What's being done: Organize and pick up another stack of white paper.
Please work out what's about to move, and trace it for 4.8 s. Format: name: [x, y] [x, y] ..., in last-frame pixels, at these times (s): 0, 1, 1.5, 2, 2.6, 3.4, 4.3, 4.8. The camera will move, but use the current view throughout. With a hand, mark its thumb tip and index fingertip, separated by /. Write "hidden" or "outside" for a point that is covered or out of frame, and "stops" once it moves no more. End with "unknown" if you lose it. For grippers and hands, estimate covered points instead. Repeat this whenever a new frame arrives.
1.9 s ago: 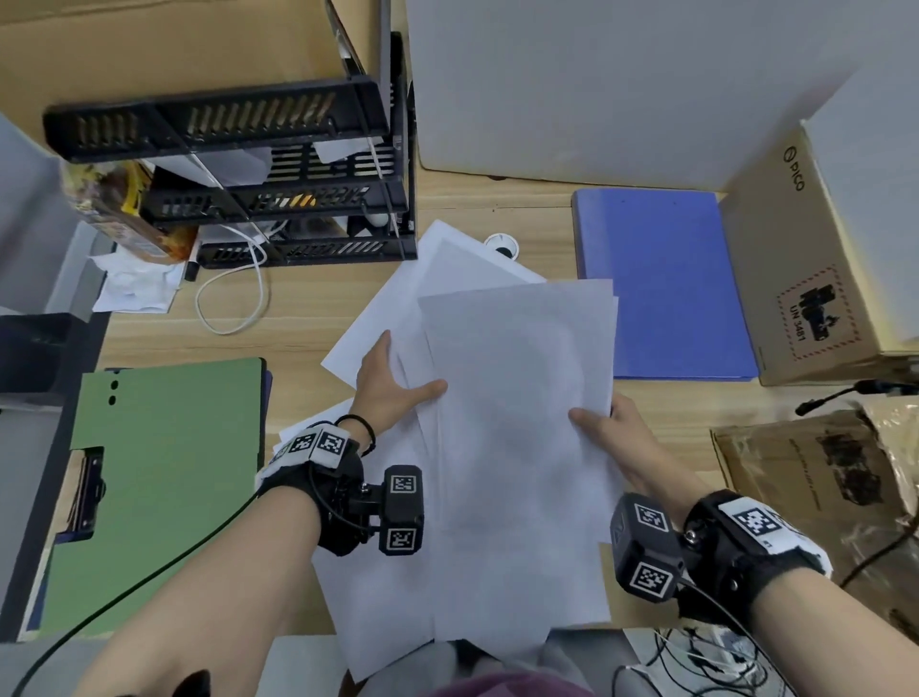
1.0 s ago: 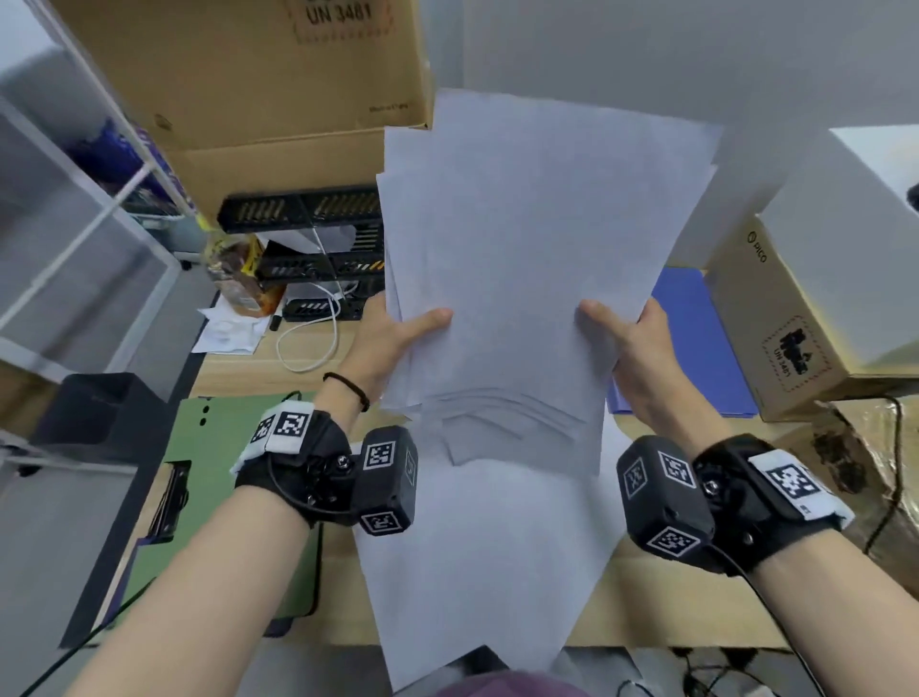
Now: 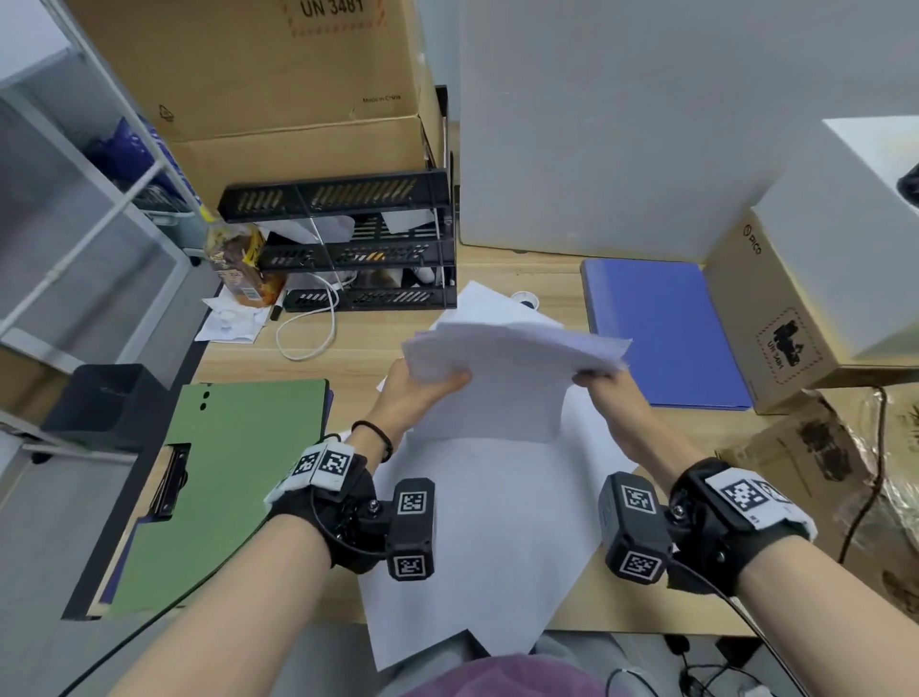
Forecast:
stack of white paper: [505, 378] [515, 381] [512, 373] [522, 442] [496, 307] [508, 397] [481, 451] [367, 474]
left hand: [469, 375]/[460, 350] [459, 394]/[465, 365] [465, 381]/[464, 362] [464, 373]/[464, 378] [404, 335]/[403, 318] [403, 412]/[399, 398] [434, 456]/[431, 452] [269, 491]/[271, 479]
right hand: [581, 380]/[559, 349] [589, 399]/[561, 368] [584, 372]/[576, 388] [567, 392]/[585, 410] [586, 333]/[576, 316] [577, 394]/[578, 416] [538, 399]/[527, 416] [391, 457]/[392, 469]

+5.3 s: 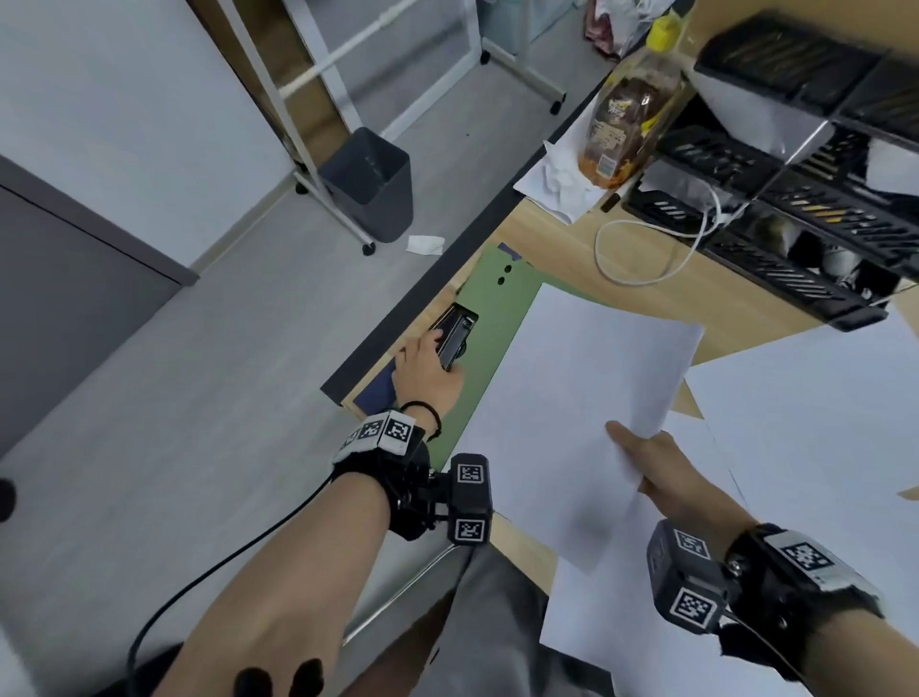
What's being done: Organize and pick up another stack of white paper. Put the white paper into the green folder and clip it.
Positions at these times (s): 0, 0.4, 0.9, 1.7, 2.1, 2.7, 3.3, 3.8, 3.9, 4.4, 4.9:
stack of white paper: [577, 417] [592, 414] [844, 549] [880, 632] [885, 639] outside [721, 551] [817, 607] [843, 631] [813, 592] [801, 572]
green clip folder: [491, 345] [490, 348] [702, 447] [786, 501] [778, 497] [892, 690] [649, 454] [692, 502] stops
left hand: [456, 367]/[442, 334] [450, 335]/[445, 356] [678, 431]/[671, 433] [757, 534]/[755, 542] [781, 515]/[764, 527] [800, 566]/[829, 580] [558, 426]/[556, 406] [698, 486]/[718, 485] [736, 507]/[733, 490] [748, 506]/[725, 469] [744, 508]/[732, 473]
right hand: [607, 422]/[596, 425] [628, 427]/[614, 424] [906, 580]/[881, 564] outside outside outside [789, 578]/[770, 578] [906, 655]/[882, 654] outside/[916, 680] outside/[893, 620] [916, 605]/[882, 588]

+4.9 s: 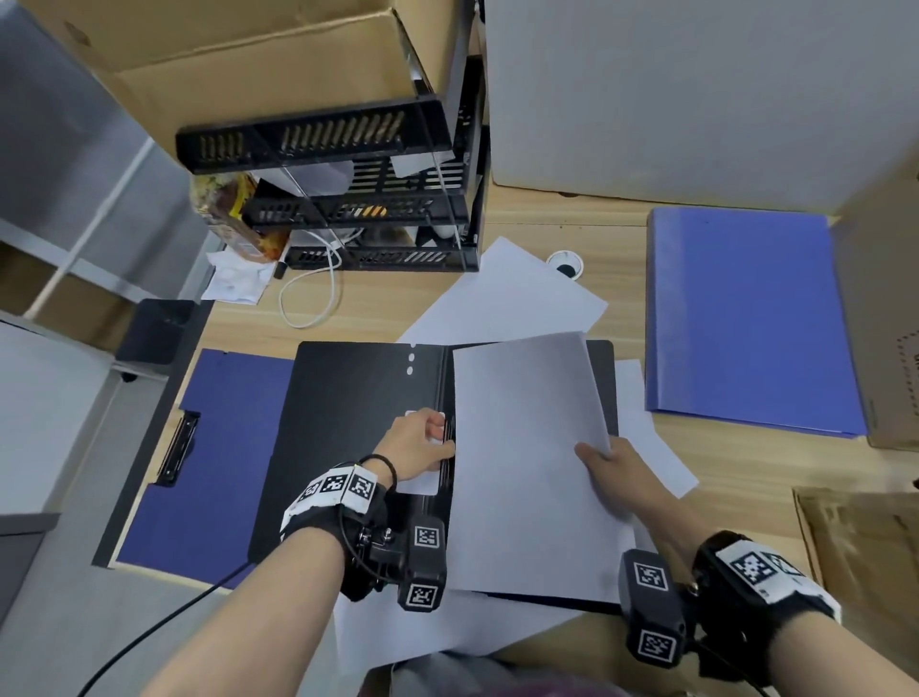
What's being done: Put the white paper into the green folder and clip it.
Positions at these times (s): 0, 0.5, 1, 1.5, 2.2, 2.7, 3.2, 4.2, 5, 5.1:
green clip folder: [438, 463] [438, 463] [438, 463] [446, 454] [363, 453] [497, 458] [501, 454] [726, 333] [750, 317] [750, 317]
left hand: [455, 446]/[447, 423] [458, 447]/[446, 413] [467, 445]/[444, 414] [295, 476]/[282, 455] [238, 385]/[282, 395] [453, 437]/[465, 431] [425, 473]/[430, 456] [651, 359]/[659, 320] [491, 396]/[502, 385] [466, 401]/[481, 386]
right hand: [580, 444]/[571, 444] [569, 447]/[558, 454] [621, 452]/[621, 446] [469, 459]/[469, 450] [395, 426]/[396, 430] [579, 463]/[584, 446] [573, 479]/[564, 484] [710, 422]/[689, 420] [725, 430]/[719, 430] [702, 442]/[710, 446]

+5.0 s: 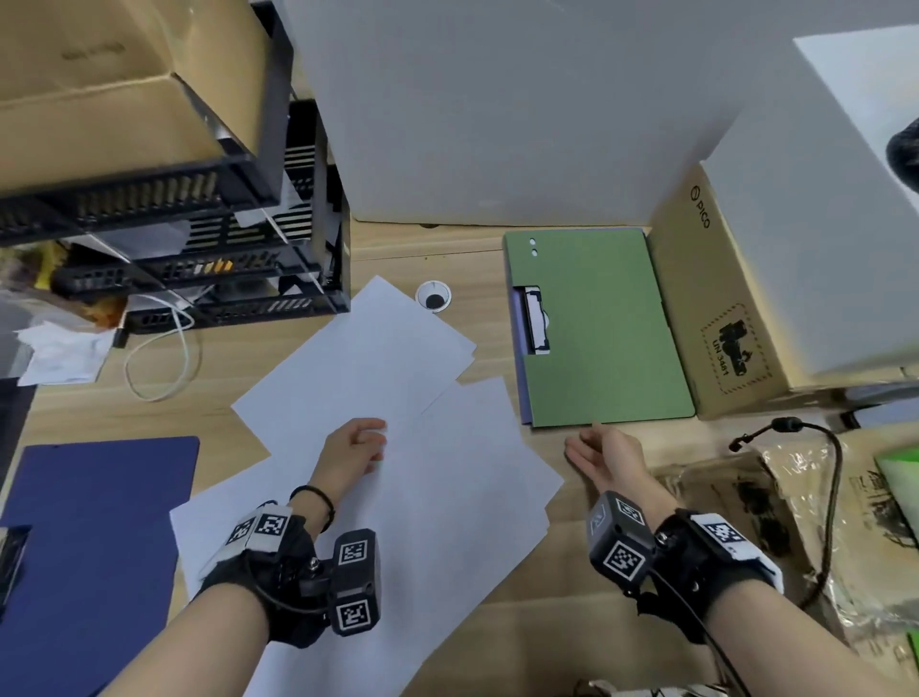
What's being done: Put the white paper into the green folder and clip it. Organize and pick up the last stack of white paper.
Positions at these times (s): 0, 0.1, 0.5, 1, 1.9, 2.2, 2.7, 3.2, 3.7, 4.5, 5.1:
stack of white paper: [395, 474] [395, 474] [367, 516] [357, 532] [385, 517] [385, 514] [402, 533] [406, 550] [347, 580] [321, 506] [397, 442]
left hand: [374, 439]/[385, 426] [350, 450]/[363, 431] [291, 531]/[306, 492] [265, 483]/[266, 461] [332, 468]/[331, 443] [332, 467]/[315, 408] [316, 496]/[319, 445] [301, 535]/[294, 476] [249, 552]/[265, 510] [179, 535]/[190, 513] [264, 428]/[276, 391]
right hand: [588, 430]/[582, 432] [571, 445]/[576, 449] [485, 491]/[498, 466] [467, 526]/[479, 501] [432, 477]/[435, 488] [439, 465]/[447, 472] [494, 469]/[493, 459] [456, 534]/[458, 523] [368, 547]/[364, 526] [355, 486]/[351, 471] [439, 432]/[459, 404]

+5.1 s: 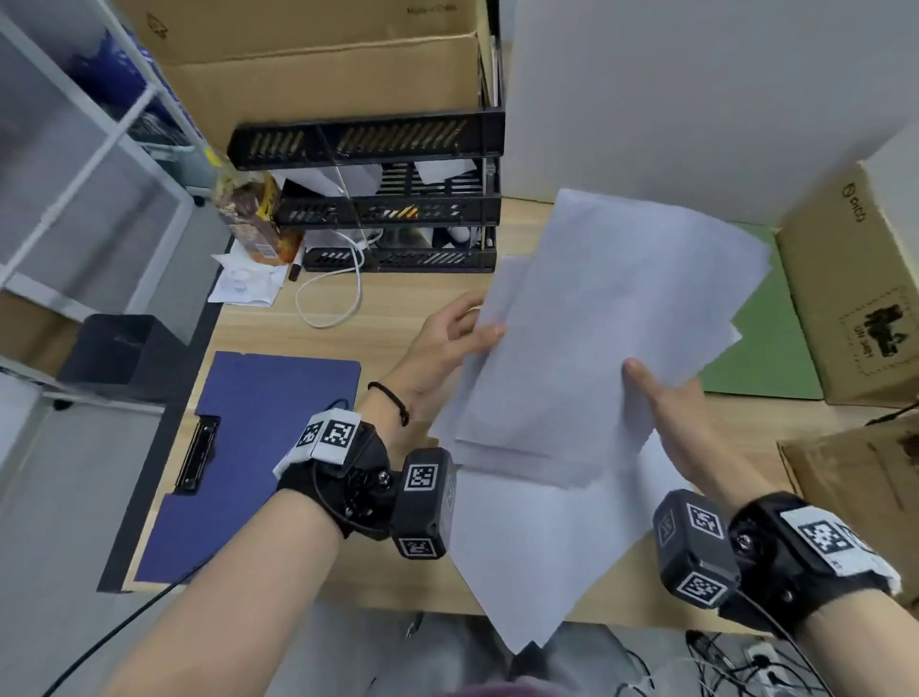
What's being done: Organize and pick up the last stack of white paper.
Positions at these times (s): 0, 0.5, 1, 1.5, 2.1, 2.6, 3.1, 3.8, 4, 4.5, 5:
stack of white paper: [582, 366] [646, 462] [617, 452] [623, 475] [599, 355] [565, 288] [519, 339] [510, 375] [494, 351] [490, 371] [470, 373]
left hand: [501, 328]/[504, 302] [537, 468]/[518, 385] [490, 406]/[474, 365] [528, 410]/[525, 385] [526, 367]/[522, 340] [444, 378]/[459, 319] [444, 344]/[439, 300] [462, 382]/[462, 353] [443, 340]/[440, 332] [411, 335]/[361, 306] [400, 333]/[393, 323]
right hand: [627, 359]/[640, 340] [735, 462]/[745, 457] [712, 467]/[710, 459] [697, 489]/[690, 484] [657, 377]/[647, 363] [630, 299]/[642, 270] [595, 338]/[592, 306] [571, 394]/[562, 367] [552, 360]/[540, 360] [550, 378]/[533, 387] [583, 376]/[569, 372]

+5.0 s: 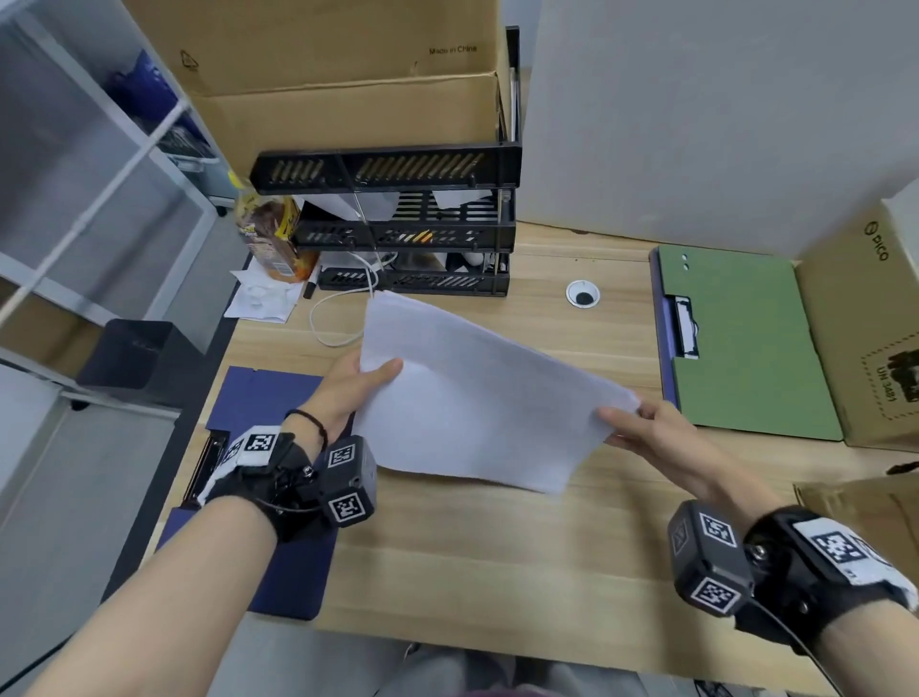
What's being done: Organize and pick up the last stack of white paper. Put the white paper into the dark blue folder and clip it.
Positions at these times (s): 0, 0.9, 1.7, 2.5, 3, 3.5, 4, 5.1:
stack of white paper: [481, 402] [514, 368] [520, 389] [406, 511] [426, 458] [523, 463] [639, 477] [559, 441]
dark blue clip folder: [266, 481] [266, 481] [266, 481] [266, 481] [291, 460] [420, 446] [541, 502] [475, 514]
left hand: [413, 360]/[407, 347] [444, 386]/[431, 356] [484, 405]/[482, 393] [332, 476]/[337, 468] [286, 508]/[244, 464] [382, 460]/[371, 437] [487, 436]/[488, 449] [396, 458]/[420, 427]
right hand: [596, 412]/[582, 406] [589, 391]/[587, 362] [580, 437]/[569, 428] [434, 474]/[427, 476] [437, 451]/[442, 446] [543, 471]/[541, 472] [667, 490]/[653, 487] [581, 467]/[580, 475]

